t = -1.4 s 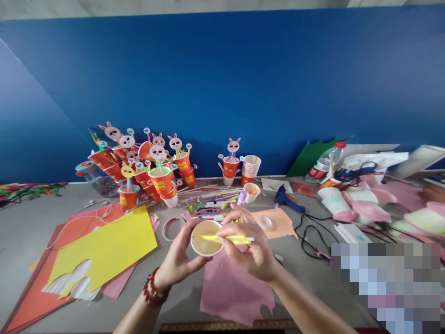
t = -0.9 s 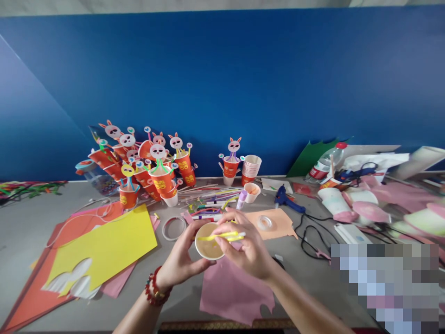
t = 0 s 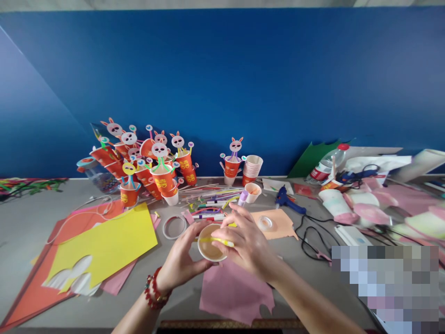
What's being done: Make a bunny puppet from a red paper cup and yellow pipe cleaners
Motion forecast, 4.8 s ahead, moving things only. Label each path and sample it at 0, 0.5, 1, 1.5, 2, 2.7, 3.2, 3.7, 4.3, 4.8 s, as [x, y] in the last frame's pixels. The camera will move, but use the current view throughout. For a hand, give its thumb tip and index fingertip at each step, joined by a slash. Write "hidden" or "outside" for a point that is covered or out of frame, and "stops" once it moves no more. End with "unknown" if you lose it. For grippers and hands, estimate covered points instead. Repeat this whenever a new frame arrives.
yellow pipe cleaner bundle: [218, 241] [222, 239] [220, 240] [222, 239] [220, 243] [220, 235] [210, 238] [212, 238] [214, 239] [216, 243]
left hand: [217, 259]/[211, 224] [215, 263]/[200, 221] [215, 264]/[200, 221] [217, 265]/[202, 221] [217, 265]/[205, 225] [216, 256]/[214, 227] [218, 250]/[220, 236] [214, 243]/[213, 241] [216, 245]/[213, 243] [219, 246]/[216, 245]
right hand: [219, 238]/[213, 239] [219, 237]/[213, 236] [218, 239]/[214, 238] [219, 239]/[217, 237] [216, 242]/[215, 240] [222, 239]/[216, 235] [212, 241]/[219, 241] [224, 234]/[216, 236] [224, 231]/[219, 233] [221, 252]/[221, 246]

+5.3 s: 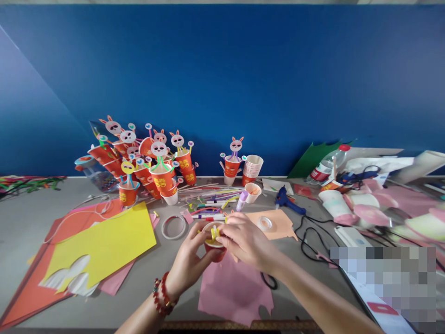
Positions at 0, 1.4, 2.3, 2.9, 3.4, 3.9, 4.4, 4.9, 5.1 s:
red paper cup: [215, 245] [212, 236] [213, 239] [215, 242] [217, 244] stops
yellow pipe cleaner bundle: [215, 233] [213, 238] [217, 241] [214, 240] [217, 240] [215, 245] stops
left hand: [219, 249]/[222, 239] [213, 240]/[214, 239] [215, 242]/[216, 241] [215, 243]/[217, 240] [219, 253]/[221, 243] [219, 253]/[216, 251] [218, 254]/[221, 245] stops
right hand: [218, 235]/[224, 245] [228, 239]/[225, 241] [233, 250]/[234, 254] [231, 247]/[236, 258] [228, 230]/[229, 234] [226, 235]/[223, 239] [226, 241]/[230, 248] stops

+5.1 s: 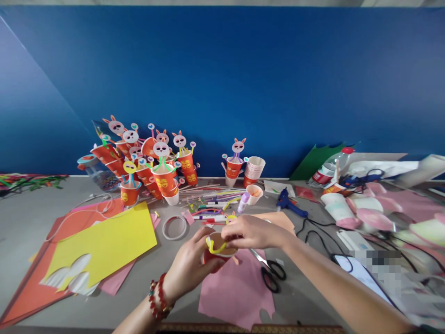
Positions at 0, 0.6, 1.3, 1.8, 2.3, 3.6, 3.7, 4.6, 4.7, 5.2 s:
red paper cup: [218, 249] [217, 252] [215, 249] [214, 246] [218, 248] [226, 252] [224, 252] [211, 257] [210, 258] [207, 256]
yellow pipe cleaner bundle: [216, 250] [214, 247] [211, 240] [208, 234] [216, 233] [233, 233] [230, 232] [216, 230] stops
left hand: [221, 257]/[225, 244] [221, 258]/[222, 251] [215, 249]/[217, 238] [211, 242]/[212, 230] [217, 245]/[216, 235] [221, 278]/[216, 221] [224, 270]/[221, 228] [215, 258]/[214, 227] [211, 253]/[212, 226] [211, 264]/[214, 228]
right hand: [230, 243]/[234, 248] [222, 253]/[230, 254] [228, 239]/[226, 238] [234, 239]/[235, 251] [237, 241]/[235, 250] [234, 263]/[231, 234] [231, 265]/[229, 235] [236, 254]/[234, 266] [236, 255]/[235, 268] [234, 251]/[231, 263]

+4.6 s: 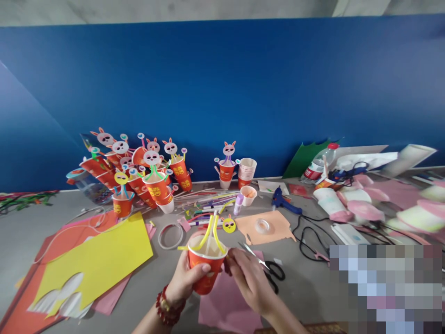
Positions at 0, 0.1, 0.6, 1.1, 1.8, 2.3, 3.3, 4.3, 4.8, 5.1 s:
red paper cup: [206, 264] [205, 265] [202, 263] [208, 268] [209, 257] [211, 261] [204, 254] [222, 271] [229, 275] [228, 275]
yellow pipe cleaner bundle: [211, 236] [210, 235] [211, 236] [213, 239] [213, 234] [214, 233] [205, 229] [227, 240] [227, 263] [227, 264]
left hand: [210, 265]/[209, 232] [206, 260]/[207, 231] [205, 272]/[209, 233] [212, 278]/[213, 237] [189, 245]/[201, 231] [183, 252]/[198, 225] [196, 244]/[196, 227] [215, 261]/[217, 239] [225, 301]/[218, 247] [226, 302]/[217, 248]
right hand: [231, 259]/[230, 270] [232, 260]/[231, 273] [229, 256]/[226, 269] [213, 237]/[215, 243] [211, 263]/[210, 236] [215, 263]/[215, 233] [222, 245]/[218, 244] [223, 243]/[220, 240] [229, 265]/[223, 258] [230, 266]/[222, 256]

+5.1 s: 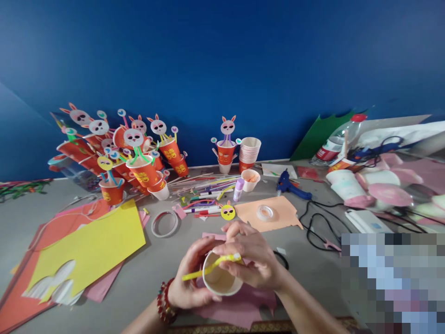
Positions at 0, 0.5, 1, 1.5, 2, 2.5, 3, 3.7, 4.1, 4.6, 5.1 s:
red paper cup: [222, 272] [220, 271] [216, 260] [216, 261] [214, 257] [208, 256] [209, 256] [203, 247] [200, 249] [210, 257] [210, 260]
yellow pipe cleaner bundle: [220, 261] [217, 263] [218, 251] [217, 246] [216, 240] [214, 240] [214, 238] [203, 228] [200, 227] [212, 232] [207, 232]
left hand: [218, 302]/[210, 240] [218, 300]/[210, 237] [212, 282]/[207, 231] [211, 271]/[211, 233] [205, 259]/[208, 230] [184, 244]/[198, 236] [182, 254]/[195, 241] [197, 246]/[194, 223] [194, 244]/[190, 222] [209, 255]/[207, 227] [208, 252]/[209, 228]
right hand: [224, 263]/[213, 253] [222, 265]/[211, 255] [222, 255]/[212, 244] [221, 243]/[219, 243] [222, 235]/[220, 240] [222, 236]/[219, 243] [223, 233]/[219, 242] [226, 228]/[221, 228] [219, 235]/[218, 235] [215, 231]/[216, 233] [209, 231]/[211, 233]

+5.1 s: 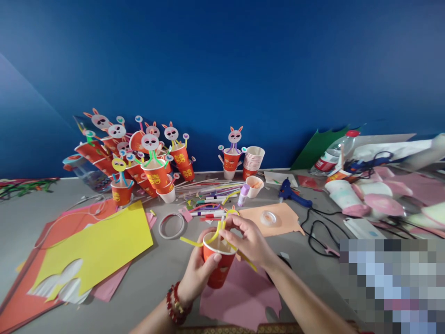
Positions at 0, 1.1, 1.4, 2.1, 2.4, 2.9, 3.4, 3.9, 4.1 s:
red paper cup: [219, 260] [224, 260] [216, 250] [202, 241] [209, 246] [220, 256] [226, 261] [213, 253] [211, 252]
yellow pipe cleaner bundle: [218, 233] [224, 255] [214, 227] [198, 215] [210, 225] [224, 233] [228, 236] [214, 224] [212, 222]
left hand: [218, 252]/[217, 230] [226, 287]/[217, 238] [211, 247]/[212, 228] [195, 230]/[200, 220] [209, 243]/[202, 218] [222, 255]/[217, 226] [230, 260]/[226, 231] [207, 240]/[211, 226] [204, 239]/[209, 226]
right hand: [220, 232]/[221, 234] [232, 257]/[229, 255] [239, 233]/[234, 222] [237, 222]/[229, 222] [238, 222]/[231, 225] [232, 230]/[229, 228] [231, 229]/[233, 234] [234, 225]/[232, 231] [232, 228]/[231, 232]

